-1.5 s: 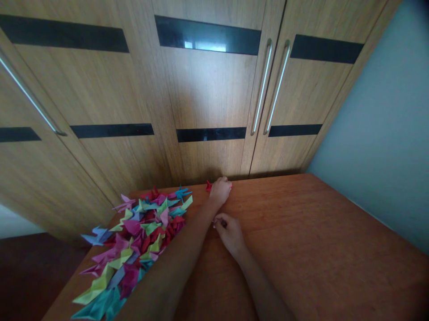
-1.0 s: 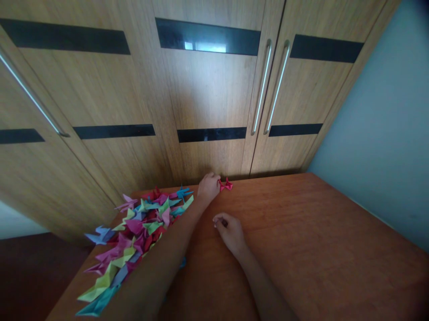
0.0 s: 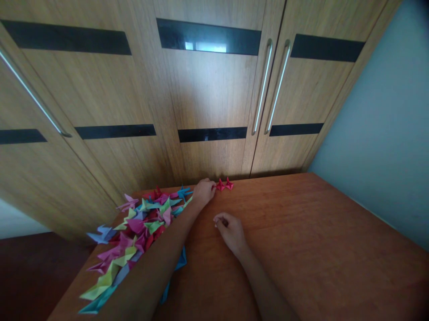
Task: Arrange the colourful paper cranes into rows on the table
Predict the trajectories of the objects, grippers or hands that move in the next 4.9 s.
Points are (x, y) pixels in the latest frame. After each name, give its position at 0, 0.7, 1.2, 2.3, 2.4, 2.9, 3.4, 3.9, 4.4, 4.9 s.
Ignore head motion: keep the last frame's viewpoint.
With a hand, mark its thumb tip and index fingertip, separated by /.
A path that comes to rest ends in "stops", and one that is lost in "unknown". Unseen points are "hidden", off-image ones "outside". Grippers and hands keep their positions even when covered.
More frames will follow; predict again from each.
red paper crane: hidden hidden hidden hidden hidden (158, 232) (174, 230) (211, 238) (223, 225) (227, 208)
left hand: (214, 188)/(215, 188) (218, 190)/(217, 190) (214, 189)/(216, 191) (149, 231)/(157, 225) (149, 238)/(157, 230) (151, 234)/(155, 234) (171, 226)/(172, 222) (208, 237)/(210, 231) (214, 239)/(220, 235) (220, 211)/(225, 212)
right hand: (218, 220)/(213, 222) (218, 221)/(213, 222) (218, 221)/(214, 222) (217, 224)/(214, 225) (218, 224)/(214, 225) (217, 224)/(214, 226) (214, 222)/(211, 222) (216, 229)/(213, 229) (228, 215)/(225, 217) (236, 208)/(231, 208)

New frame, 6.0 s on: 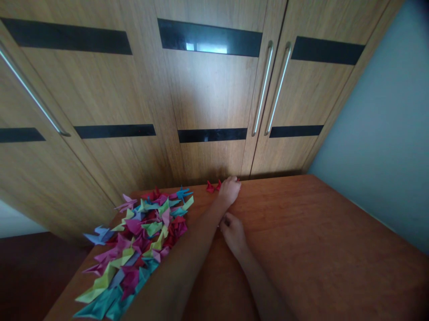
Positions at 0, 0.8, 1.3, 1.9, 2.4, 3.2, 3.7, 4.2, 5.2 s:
red paper crane: hidden (173, 231) (173, 231) (177, 228) (183, 231) (195, 238) (239, 192) (245, 186) (246, 185)
left hand: (239, 187)/(239, 189) (141, 258)/(148, 248) (146, 272)/(152, 258) (178, 222)/(182, 221) unknown
right hand: (221, 222)/(218, 225) (219, 222)/(217, 225) (217, 227)/(214, 229) (217, 227)/(214, 229) (218, 227)/(214, 228) (200, 245)/(201, 248) (241, 200)/(243, 204) (245, 189)/(250, 193) (234, 191)/(233, 184)

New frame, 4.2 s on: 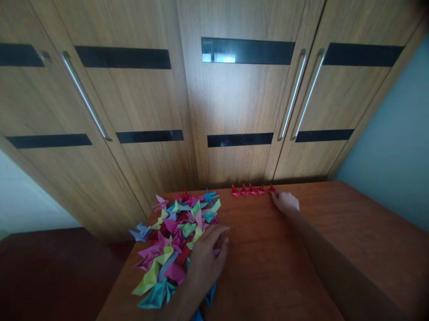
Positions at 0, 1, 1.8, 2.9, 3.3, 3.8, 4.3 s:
right hand: (272, 193)/(275, 197) (260, 194)/(258, 188) (261, 192)/(260, 191) (271, 189)/(275, 190) stops

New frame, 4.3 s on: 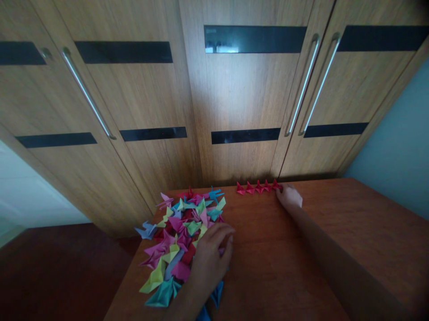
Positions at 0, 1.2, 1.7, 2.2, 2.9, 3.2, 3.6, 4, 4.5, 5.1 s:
red paper crane: hidden (215, 236) (215, 236) (216, 234) (232, 230) (237, 240) (240, 236) (281, 191) (287, 185) (285, 185)
left hand: (229, 237)/(237, 233) (188, 237)/(193, 233) (211, 227)/(215, 231) (211, 230)/(216, 232) (219, 230)/(222, 230) (227, 239)/(229, 242) (227, 241)/(229, 229) (226, 243)/(231, 229) (227, 245)/(233, 232) (227, 244)/(234, 233)
right hand: (278, 189)/(279, 186) (266, 223)/(261, 218) (266, 222)/(260, 219) (266, 222)/(260, 219) (256, 229)/(251, 225) (246, 243)/(242, 241) (249, 237)/(247, 239) (288, 197)/(286, 197) (290, 188)/(293, 190) (288, 188)/(291, 190)

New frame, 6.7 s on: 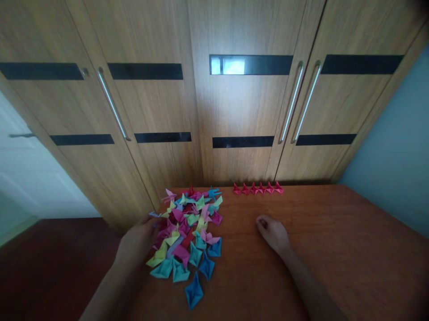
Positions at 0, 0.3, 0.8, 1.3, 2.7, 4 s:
red paper crane: hidden hidden (165, 226) (203, 208) (290, 190) (287, 189)
left hand: (159, 226)/(163, 223) (162, 227)/(167, 224) (164, 225)/(168, 223) (193, 214)/(197, 210) (221, 231)/(228, 230) (223, 236)/(232, 234)
right hand: (260, 223)/(257, 225) (261, 223)/(257, 224) (260, 223)/(257, 224) (258, 220)/(255, 221) (294, 192)/(297, 194) (283, 205)/(284, 208)

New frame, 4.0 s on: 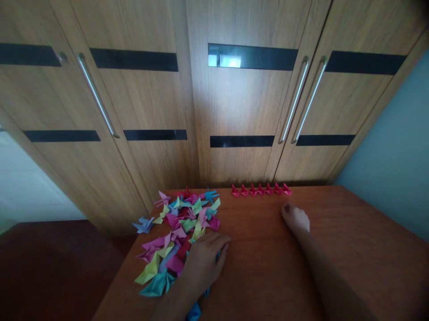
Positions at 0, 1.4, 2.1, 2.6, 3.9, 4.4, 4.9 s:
red paper crane: hidden hidden hidden (164, 225) (232, 235) (296, 187) (296, 190)
left hand: (223, 246)/(233, 243) (188, 241)/(188, 225) (159, 222)/(166, 216) (162, 221)/(167, 219) (222, 237)/(228, 232) (226, 249)/(235, 243) (224, 251)/(235, 245)
right hand: (283, 208)/(284, 210) (277, 218)/(277, 220) (277, 218)/(277, 220) (277, 217)/(276, 220) (242, 234)/(240, 237) (301, 192)/(302, 193) (298, 194)/(301, 195)

